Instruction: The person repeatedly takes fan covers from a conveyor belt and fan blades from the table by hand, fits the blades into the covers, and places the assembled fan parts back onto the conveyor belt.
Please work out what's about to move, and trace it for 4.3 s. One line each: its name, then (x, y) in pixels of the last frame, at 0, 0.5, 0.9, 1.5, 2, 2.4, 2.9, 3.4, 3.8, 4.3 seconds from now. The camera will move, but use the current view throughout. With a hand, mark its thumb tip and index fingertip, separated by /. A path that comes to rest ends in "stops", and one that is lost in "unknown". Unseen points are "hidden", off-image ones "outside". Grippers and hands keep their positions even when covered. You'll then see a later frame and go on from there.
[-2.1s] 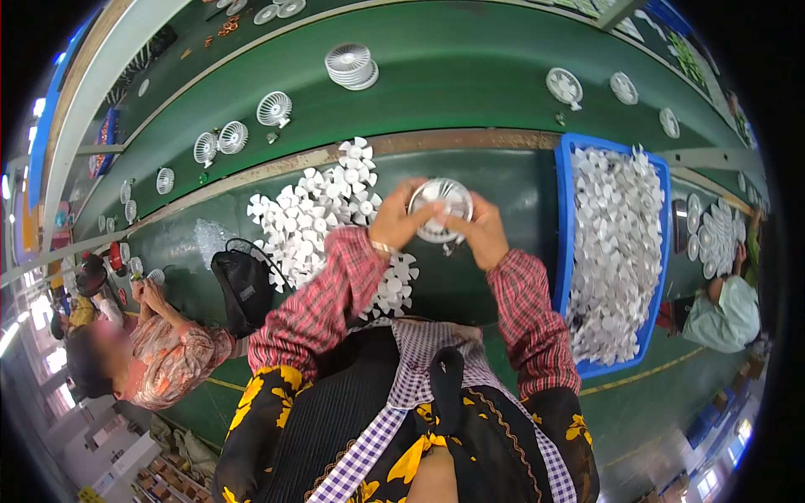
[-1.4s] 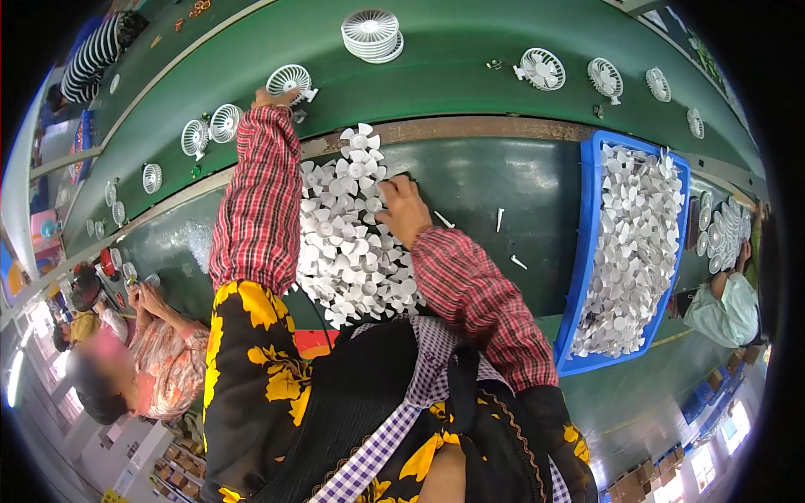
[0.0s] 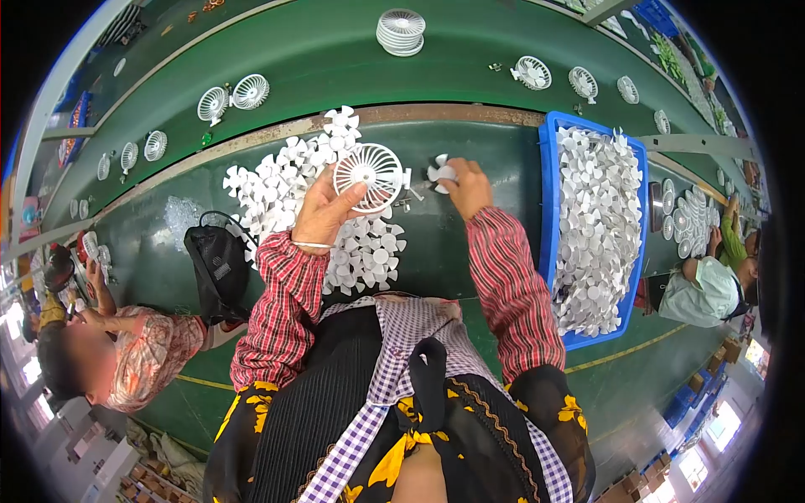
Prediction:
white round fan cover: (369, 177) (414, 241) (420, 269) (428, 267) (401, 67) (486, 40) stops
white round fan cover: (250, 92) (250, 92) (250, 92) (250, 92) (250, 92) (250, 92) (318, 67) (305, 100) (319, 174) (342, 203)
white plastic fan blade: (441, 174) (411, 232) (414, 255) (422, 265) (400, 69) (486, 41) stops
white plastic fan blade: hidden hidden hidden hidden hidden hidden (352, 138) (405, 178) (405, 190) (408, 194)
left hand: (361, 184)/(360, 162) (415, 245)/(402, 201) (421, 246)/(407, 217) (421, 261)/(413, 233) (402, 68)/(392, 60) (317, 61)/(322, 36) (327, 83)/(311, 68) (305, 118)/(315, 111) (316, 166)/(323, 158) (325, 171)/(344, 163)
right hand: (446, 179)/(451, 164) (424, 246)/(424, 223) (427, 265)/(437, 241) (421, 263)/(431, 229) (445, 140)/(458, 128) (359, 152)/(352, 131) (367, 167)/(365, 155) (423, 196)/(411, 177) (418, 196)/(407, 182) (418, 198)/(411, 184)

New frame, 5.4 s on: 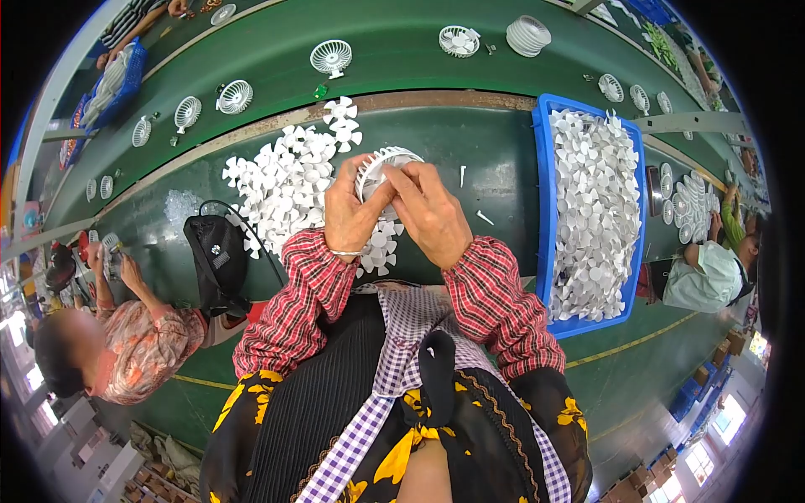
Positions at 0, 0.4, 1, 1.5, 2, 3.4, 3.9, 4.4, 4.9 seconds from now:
white round fan cover: (389, 179) (401, 186) (410, 145) (499, 26) stops
white round fan cover: (331, 57) (331, 57) (331, 57) (372, 56) (287, 97) (371, 178) (378, 198) (391, 168) (457, 58)
white round fan cover: (235, 97) (235, 97) (235, 97) (235, 97) (235, 97) (235, 97) (235, 97) (235, 97) (351, 69)
white plastic fan blade: (384, 184) (398, 191) (410, 148) (499, 27) stops
white plastic fan blade: hidden hidden hidden hidden (342, 147) (372, 179) (378, 201) (392, 173) (457, 59)
left hand: (394, 183)/(374, 161) (402, 191)/(387, 167) (411, 153)/(396, 140) (375, 62)/(371, 38) (286, 87)/(293, 83) (372, 182)/(354, 163) (380, 197)/(365, 173) (388, 146)/(374, 127) (356, 65)/(348, 42)
right hand: (397, 204)/(392, 172) (402, 203)/(408, 164) (407, 166)/(411, 150) (425, 87)/(433, 85) (350, 149)/(349, 142) (382, 206)/(393, 160) (381, 208)/(390, 169) (389, 157)/(394, 143) (373, 108)/(384, 100)

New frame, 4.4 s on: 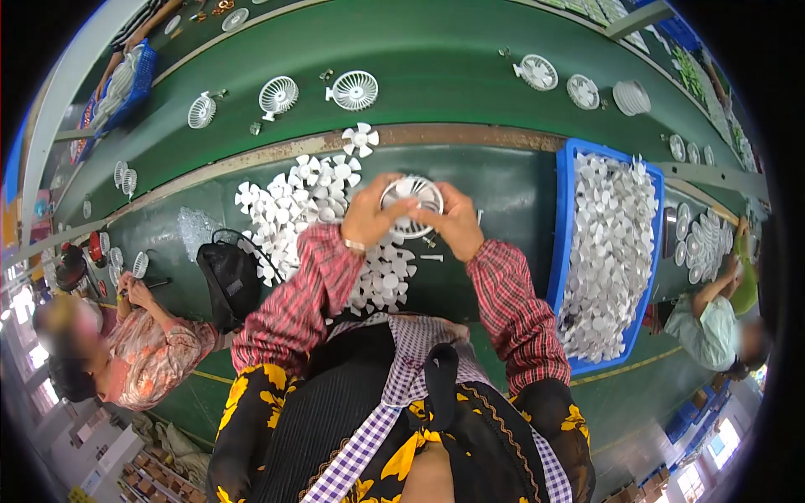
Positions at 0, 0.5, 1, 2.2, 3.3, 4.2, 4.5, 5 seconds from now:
white round fan cover: (411, 206) (574, 101) stops
white round fan cover: (355, 91) (374, 90) (381, 89) (369, 204) (419, 264) (451, 207) (512, 81) (536, 90)
white round fan cover: (278, 96) (278, 96) (278, 96) (278, 96) (278, 96) (278, 96) (278, 96) (379, 73)
white plastic fan blade: (411, 207) (574, 101) stops
white plastic fan blade: (360, 140) (360, 140) (395, 156) (501, 108) (415, 266) (449, 209) (511, 82) (536, 91)
left hand: (412, 201)/(398, 176) (380, 92)/(373, 65) (380, 84)/(364, 84) (360, 205)/(359, 193) (405, 246)/(392, 225) (440, 202)/(430, 184) (414, 68)/(404, 48) (382, 69)/(378, 69)
right hand: (411, 213)/(417, 194) (396, 145)/(408, 136) (412, 172)/(409, 164) (490, 109)/(500, 101) (419, 265)/(417, 244) (436, 215)/(444, 197) (506, 90)/(506, 90) (383, 183)/(376, 165)

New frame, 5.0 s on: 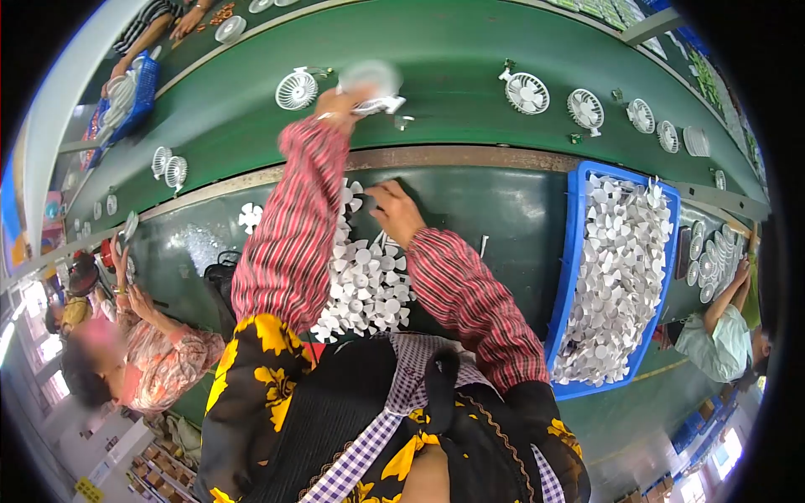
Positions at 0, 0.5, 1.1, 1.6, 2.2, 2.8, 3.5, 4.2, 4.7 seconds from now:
white round fan cover: (370, 86) (274, 261) (329, 337) (342, 350) (359, 332) (463, 104) (533, 77) stops
white round fan cover: (297, 91) (297, 91) (297, 91) (297, 91) (297, 91) (297, 91) (324, 109) (325, 268) (361, 312)
white plastic fan blade: hidden (351, 217) (337, 321) (349, 330) (363, 323) (465, 106) (533, 77) stops
white plastic fan blade: hidden hidden hidden hidden hidden hidden (328, 233) (446, 253) (442, 270)
left hand: (370, 84)/(368, 83) (285, 240)/(288, 224) (359, 291)/(348, 257) (371, 290)/(357, 266) (374, 292)/(365, 267) (385, 89)/(360, 79) (324, 126)/(324, 109) (332, 262)/(333, 234) (370, 293)/(366, 254)
right hand: (376, 209)/(368, 191) (366, 220)/(366, 201) (367, 299)/(357, 284) (371, 316)/(367, 292) (375, 304)/(384, 271) (465, 112)/(464, 108) (330, 267)/(323, 246) (459, 262)/(465, 242) (448, 273)/(453, 253)

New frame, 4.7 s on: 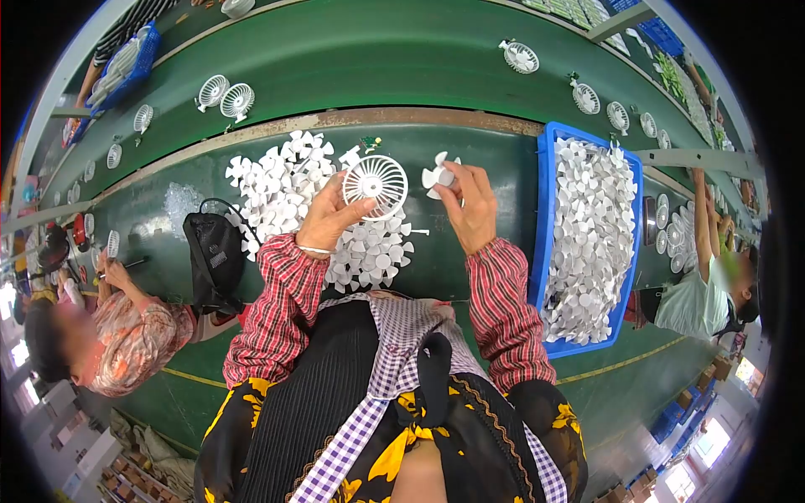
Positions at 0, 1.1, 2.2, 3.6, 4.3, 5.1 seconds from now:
white round fan cover: (375, 186) (409, 232) (462, 47) (552, 68) stops
white round fan cover: (237, 101) (237, 101) (295, 78) (338, 156) (383, 221) (392, 232)
white plastic fan blade: (440, 176) (399, 224) (461, 53) (552, 68) stops
white plastic fan blade: hidden hidden hidden (405, 201) (380, 219) (390, 232)
left hand: (371, 202)/(365, 173) (397, 222)/(386, 196) (312, 77)/(286, 66) (322, 158)/(337, 154) (384, 220)/(377, 193) (390, 219)/(378, 200)
right hand: (442, 190)/(448, 167) (398, 231)/(410, 190) (459, 65)/(457, 64) (412, 215)/(407, 194) (390, 229)/(388, 202) (390, 232)/(395, 197)

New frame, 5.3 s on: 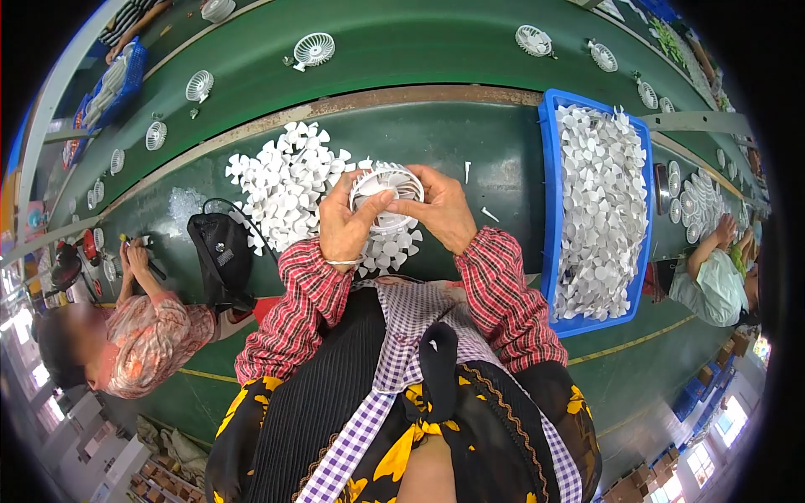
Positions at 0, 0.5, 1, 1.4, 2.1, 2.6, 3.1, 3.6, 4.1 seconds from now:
white round fan cover: (387, 199) (416, 67) (510, 28) stops
white round fan cover: (314, 49) (314, 49) (342, 55) (328, 74) (337, 160) (378, 182) (381, 189) (391, 196) (390, 127)
white plastic fan blade: (387, 201) (416, 67) (510, 30) stops
white plastic fan blade: hidden hidden (369, 161) (422, 145) (415, 152) (377, 183) (381, 191) (390, 203) (390, 128)
left hand: (387, 193)/(376, 177) (376, 62)/(367, 63) (342, 66)/(321, 46) (331, 84)/(325, 72) (330, 166)/(328, 150) (380, 197)/(366, 166) (386, 189)/(373, 170) (391, 200)/(376, 179) (377, 119)/(372, 116)
right hand: (390, 205)/(395, 176) (417, 89)/(421, 84) (376, 192)/(377, 180) (437, 173)/(432, 163) (421, 160)/(418, 143) (393, 200)/(386, 173) (400, 208)/(403, 169) (397, 210)/(404, 174) (394, 137)/(401, 125)

